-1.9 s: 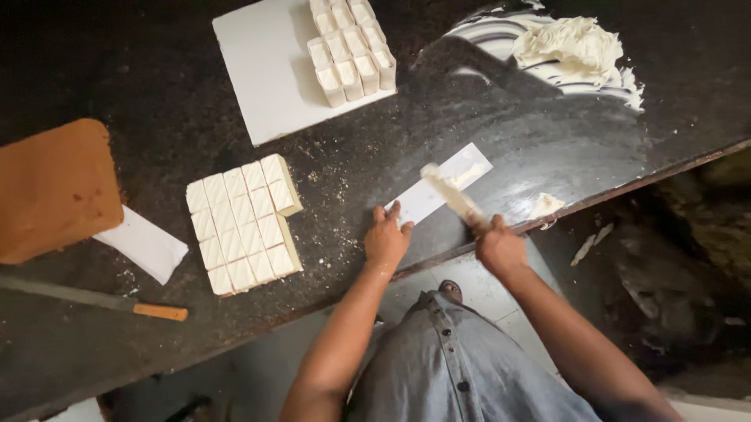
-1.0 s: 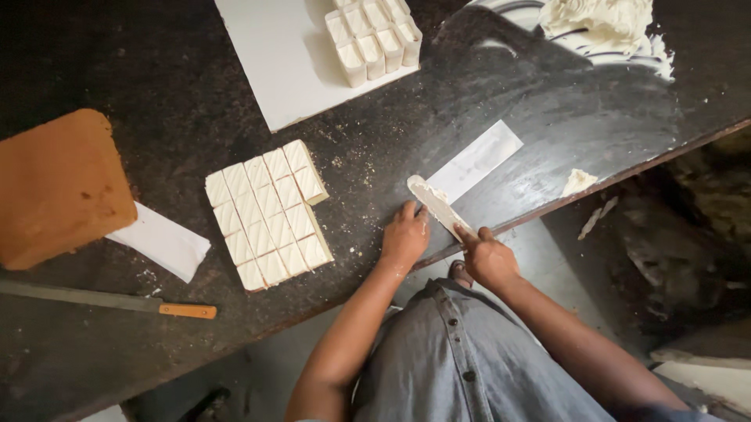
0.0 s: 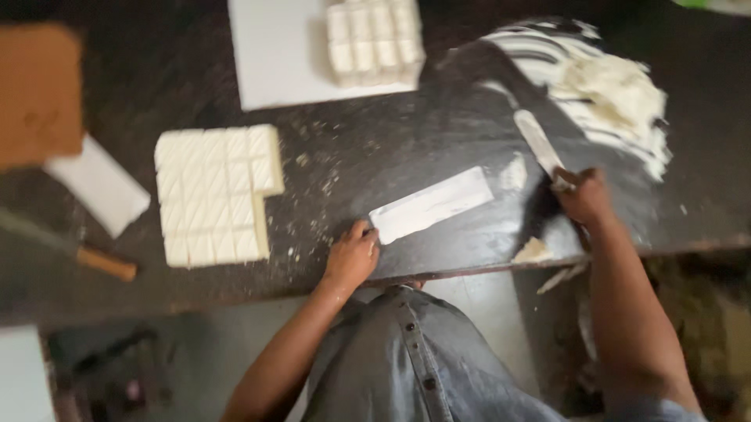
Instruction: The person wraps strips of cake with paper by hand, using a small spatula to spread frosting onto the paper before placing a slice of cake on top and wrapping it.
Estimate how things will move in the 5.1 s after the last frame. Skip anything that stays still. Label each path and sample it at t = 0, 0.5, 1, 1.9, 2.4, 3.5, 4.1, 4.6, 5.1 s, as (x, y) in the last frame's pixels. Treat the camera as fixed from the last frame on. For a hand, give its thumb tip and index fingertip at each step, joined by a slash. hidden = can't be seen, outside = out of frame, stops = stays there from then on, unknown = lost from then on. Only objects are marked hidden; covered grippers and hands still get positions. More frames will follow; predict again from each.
frosting spatula with black handle: (554, 166) (578, 174) stops
frosted cake slice: (266, 176) (266, 176) (314, 176) (494, 170) (481, 173) (451, 185) (435, 188) (439, 187) (428, 194)
left hand: (374, 246)/(375, 233) (314, 262)/(311, 243) (283, 265)/(286, 251) (381, 204)/(363, 203) (381, 202)/(364, 200) (382, 201)/(366, 199) (385, 199)/(369, 196) (394, 202)/(371, 192) (392, 202)/(368, 192)
right hand: (552, 185)/(555, 166) (330, 210)/(330, 156) (326, 191)/(354, 146) (488, 181)/(528, 144) (477, 187)/(494, 175) (452, 192)/(467, 180) (427, 207)/(449, 182) (427, 200)/(456, 173) (425, 209)/(450, 191)

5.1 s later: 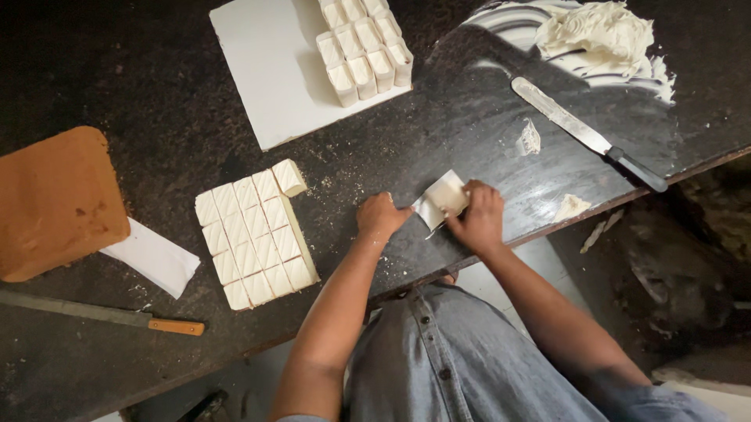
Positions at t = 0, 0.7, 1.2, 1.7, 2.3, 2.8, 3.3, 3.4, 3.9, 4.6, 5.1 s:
white paper strip: (441, 199) (425, 222) (511, 284) (566, 388) (482, 365) (383, 243) (268, 104) (263, 89) (298, 67) (279, 33) (279, 33)
frosted cake slice: (447, 195) (425, 222) (513, 285) (568, 391) (484, 367) (383, 244) (268, 104) (263, 89) (298, 64) (278, 30) (278, 30)
left hand: (414, 210)/(389, 205) (392, 205)/(386, 197) (496, 255)/(504, 247) (546, 359)/(562, 334) (464, 354)/(470, 314) (378, 238)/(346, 215) (271, 104)/(224, 107) (268, 86)/(219, 87) (290, 47)/(271, 55) (218, 269)/(182, 257) (175, 284)/(172, 284)
right hand: (447, 209)/(467, 186) (420, 244)/(435, 217) (486, 294)/(541, 278) (544, 378)/(594, 390) (476, 362)/(510, 335) (522, 319)/(533, 289) (487, 224)/(488, 196) (484, 213)/(484, 185) (470, 180)/(474, 151) (365, 233)/(348, 191) (334, 263)/(328, 226)

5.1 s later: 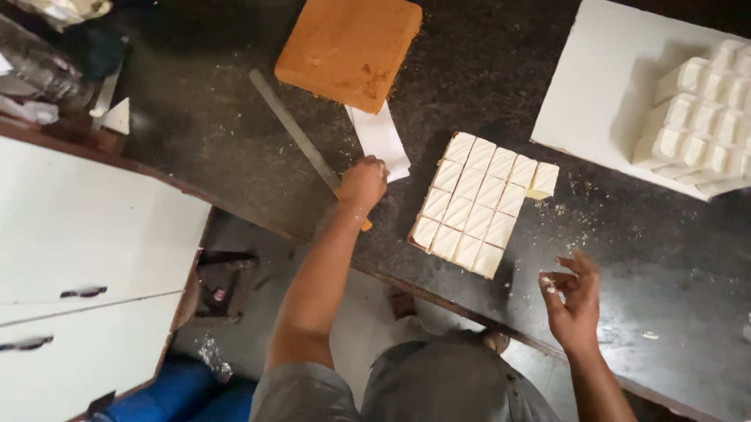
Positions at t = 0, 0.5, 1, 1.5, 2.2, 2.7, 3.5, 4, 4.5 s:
frosting spatula with black handle: outside outside outside outside (656, 401) outside (745, 324) outside outside
white paper strip: (378, 141) (377, 150) outside outside (725, 350) (599, 334) (618, 384) outside (712, 373)
left hand: (382, 175)/(379, 173) (379, 156)/(365, 157) (550, 318)/(547, 311) (569, 285)/(567, 272) (567, 267)/(562, 251) (458, 265)/(457, 250) (475, 302)/(471, 287) (605, 316)/(610, 304) (582, 302)/(584, 296)
right hand: (546, 284)/(576, 255) (538, 290)/(571, 259) (562, 390)/(560, 372) outside outside (746, 420)/outside (696, 319)/(717, 315) outside outside

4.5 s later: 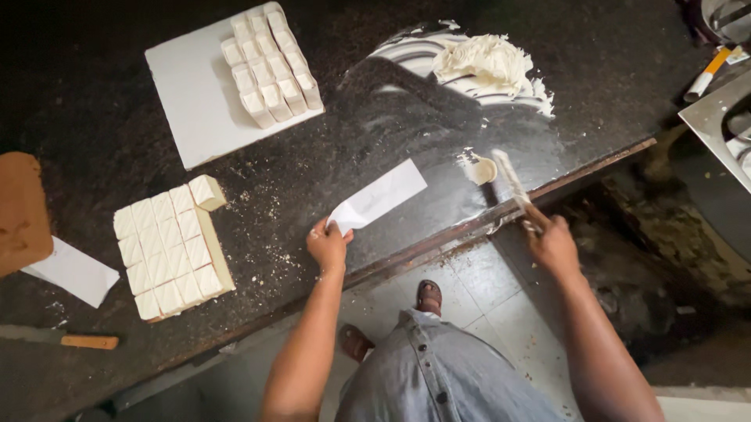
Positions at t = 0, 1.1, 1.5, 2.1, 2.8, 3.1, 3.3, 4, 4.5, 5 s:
frosting spatula with black handle: (524, 204) (413, 225) (405, 198) (362, 239) (440, 156) (442, 175) stops
white paper strip: (378, 197) (378, 201) (365, 200) (360, 187) (347, 190) (347, 190) (347, 190) (347, 190) (367, 191) (371, 190)
frosted cake slice: (207, 192) (207, 192) (207, 192) (207, 192) (207, 192) (207, 192) (207, 192) (269, 163) (408, 148) (409, 153)
left hand: (334, 221)/(337, 215) (351, 235)/(333, 224) (350, 244)/(350, 243) (357, 250)/(356, 241) (345, 258)/(343, 255) (338, 260)/(336, 255) (316, 273)/(315, 266) (268, 294)/(268, 283) (337, 228)/(321, 217) (340, 230)/(320, 218)
right hand: (524, 230)/(520, 210) (435, 234)/(432, 219) (437, 219)/(426, 195) (403, 260)/(390, 241) (452, 174)/(454, 160) (384, 173)/(380, 146) (273, 208)/(256, 162) (295, 171)/(312, 132) (417, 161)/(430, 129) (422, 155)/(425, 147)

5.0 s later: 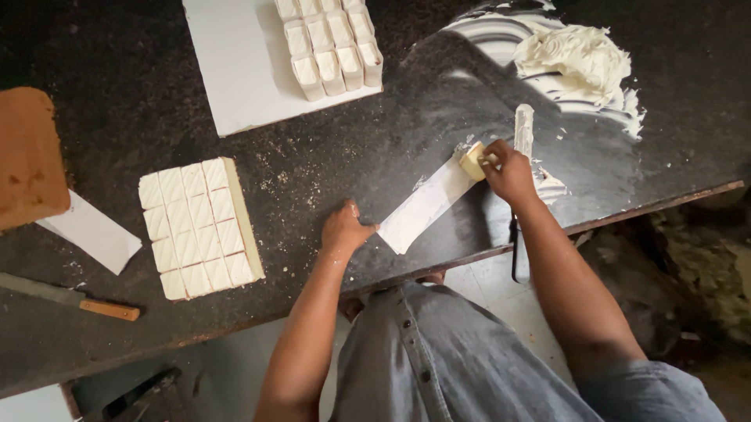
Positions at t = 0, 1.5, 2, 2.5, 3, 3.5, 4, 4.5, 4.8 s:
white paper strip: (428, 203) (411, 225) (406, 227) (397, 233) (388, 243) (376, 251) (294, 173) (237, 30) outside
frosted cake slice: (474, 162) (436, 202) (423, 212) (404, 226) (389, 241) (377, 250) (295, 173) (238, 31) outside
left hand: (377, 229)/(356, 211) (378, 231)/(351, 203) (378, 229)/(353, 205) (378, 227)/(354, 205) (358, 220)/(351, 208) (378, 250)/(350, 217) (313, 173)/(273, 156) (264, 46)/(215, 29) outside
right hand: (482, 161)/(487, 153) (439, 206)/(453, 184) (422, 226)/(444, 189) (408, 243)/(421, 215) (401, 255)/(407, 228) (395, 264)/(403, 230) (403, 206)/(412, 175) (404, 219)/(416, 190) (407, 236)/(419, 207)

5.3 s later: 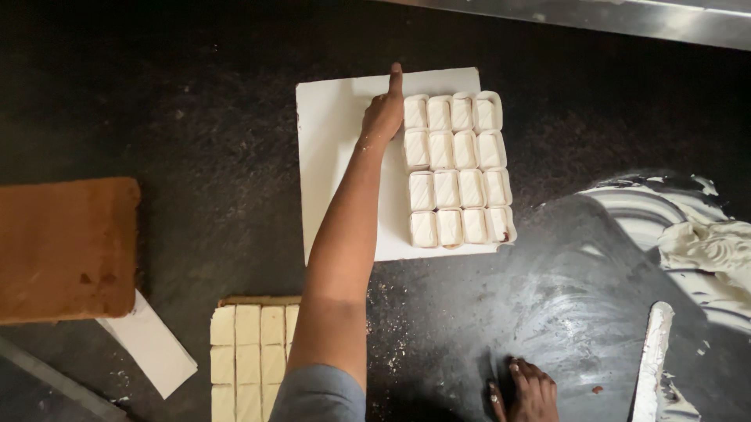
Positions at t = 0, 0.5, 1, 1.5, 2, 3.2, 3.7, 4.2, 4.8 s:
left hand: (395, 67)/(404, 113) (519, 345)/(481, 298) outside/(314, 386) (223, 315)/(221, 312) (221, 311)/(216, 309) (196, 296)/(196, 294) (225, 321)/(220, 310) (219, 311)/(221, 310) (214, 321)/(213, 306)
right hand: (493, 385)/(515, 362) (501, 330)/(504, 302) (427, 371)/(419, 338) (435, 336)/(463, 300) (463, 304)/(491, 279) (466, 329)/(500, 302) (422, 352)/(445, 316) (410, 365)/(430, 324) (409, 370)/(428, 330)

